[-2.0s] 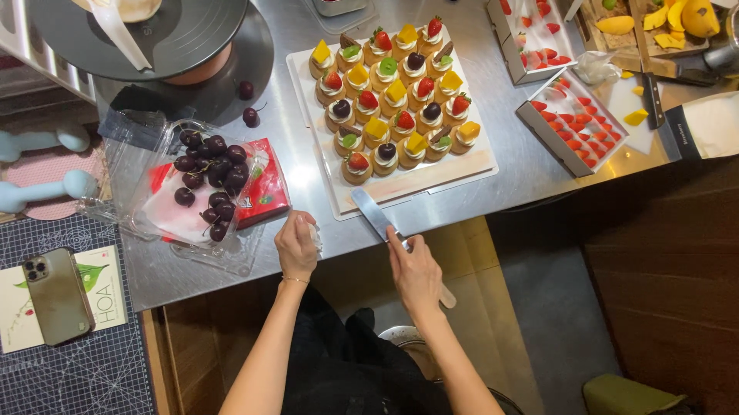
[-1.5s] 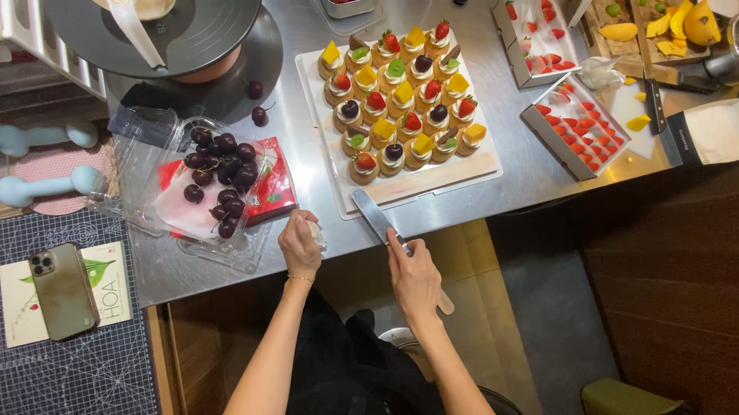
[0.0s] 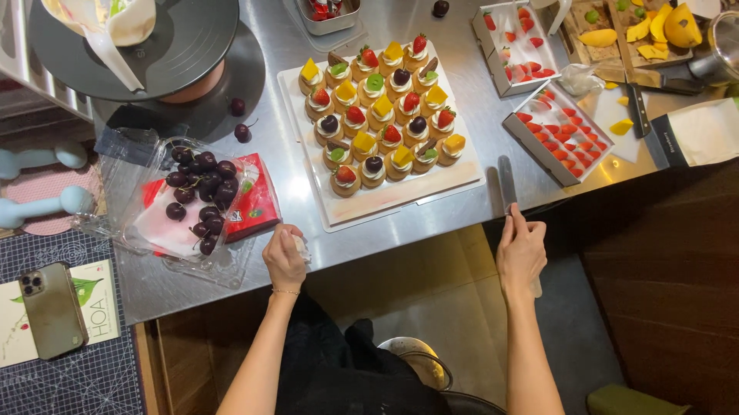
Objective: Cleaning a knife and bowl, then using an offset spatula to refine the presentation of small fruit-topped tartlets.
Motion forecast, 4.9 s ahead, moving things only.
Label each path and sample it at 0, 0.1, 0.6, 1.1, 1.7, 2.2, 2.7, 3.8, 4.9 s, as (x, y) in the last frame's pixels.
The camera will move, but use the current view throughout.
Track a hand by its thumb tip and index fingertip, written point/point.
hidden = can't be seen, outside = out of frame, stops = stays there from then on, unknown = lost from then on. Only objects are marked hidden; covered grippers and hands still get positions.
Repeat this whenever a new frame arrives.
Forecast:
offset spatula with wooden handle: (518, 221) (509, 221) (464, 230) (405, 245) (376, 258) (401, 249) (464, 231) (460, 232) (379, 260)
right hand: (506, 219)/(510, 206) (500, 219)/(503, 206) (454, 231)/(457, 215) (397, 250)/(395, 231) (367, 264)/(364, 243) (392, 252)/(391, 233) (455, 232)/(457, 216) (451, 233)/(453, 218) (368, 266)/(367, 246)

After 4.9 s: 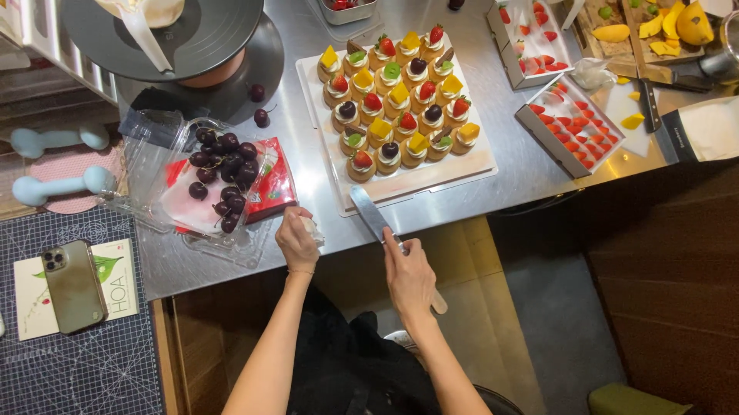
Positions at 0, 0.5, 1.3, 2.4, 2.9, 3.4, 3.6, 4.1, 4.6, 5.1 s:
offset spatula with wooden handle: (396, 243) (413, 235) (493, 218) (466, 220) (426, 233) (378, 245) (377, 249) (402, 236) (452, 228) (492, 217)
right hand: (385, 249)/(385, 229) (405, 239)/(405, 219) (482, 217)/(486, 204) (457, 223)/(457, 207) (416, 236)/(415, 219) (368, 252)/(365, 233) (369, 257)/(366, 236) (393, 242)/(393, 221) (440, 229)/(443, 214) (480, 217)/(484, 203)

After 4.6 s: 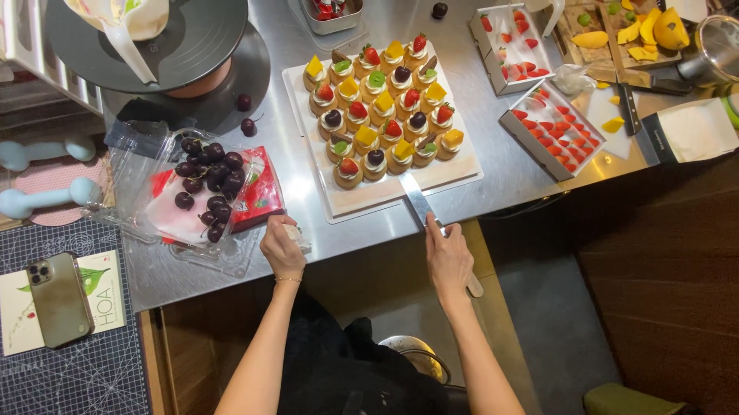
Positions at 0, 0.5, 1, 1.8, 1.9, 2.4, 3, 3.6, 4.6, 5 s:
offset spatula with wooden handle: (440, 229) (479, 217) (541, 216) (445, 312) (416, 321) (394, 256) (390, 241) (475, 221) (434, 225) (394, 238)
crumpled white tissue: (296, 236) (297, 236) (299, 237) (277, 262) (280, 266) (308, 229) (307, 234) stops
left hand: (275, 220)/(292, 225) (277, 220)/(292, 225) (282, 222)/(292, 225) (279, 263)/(274, 250) (276, 264)/(278, 255) (302, 223)/(295, 222) (300, 224)/(295, 227) stops
right hand: (428, 231)/(430, 215) (467, 218)/(471, 204) (534, 222)/(542, 211) (452, 307)/(447, 292) (421, 315)/(415, 298) (386, 261)/(383, 244) (383, 251)/(378, 229) (467, 223)/(469, 207) (423, 230)/(422, 214) (383, 246)/(382, 226)

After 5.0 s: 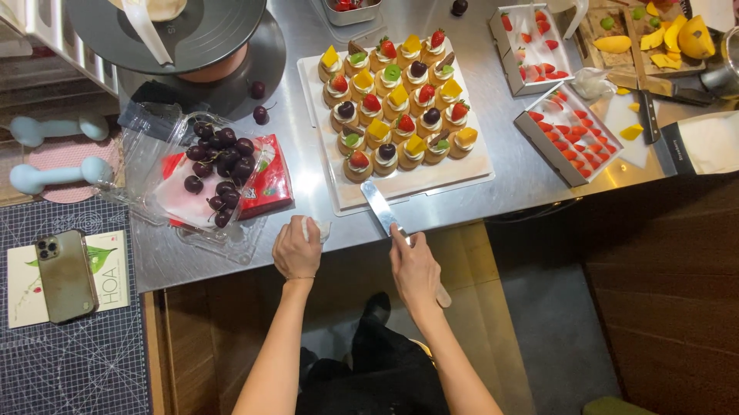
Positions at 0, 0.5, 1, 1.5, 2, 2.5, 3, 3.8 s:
offset spatula with wooden handle: (404, 237) (369, 272) (521, 175) (499, 132) (550, 166) (616, 172) (576, 177) (489, 102)
crumpled white tissue: (318, 229) (304, 236) (301, 218) (335, 233) (578, 96) (638, 74) (559, 52) (470, 27)
left hand: (310, 219)/(305, 223) (294, 229)/(297, 227) (302, 233)/(291, 225) (319, 227)/(323, 221) (553, 130)/(554, 103) (628, 100)/(639, 78) (538, 7)/outside (297, 231)/(293, 220)
right hand: (393, 245)/(393, 225) (369, 280)/(362, 258) (518, 185)/(529, 167) (496, 142)/(507, 125) (559, 162)/(544, 154) (630, 169)/(605, 160) (579, 184)/(571, 167) (499, 122)/(502, 113)

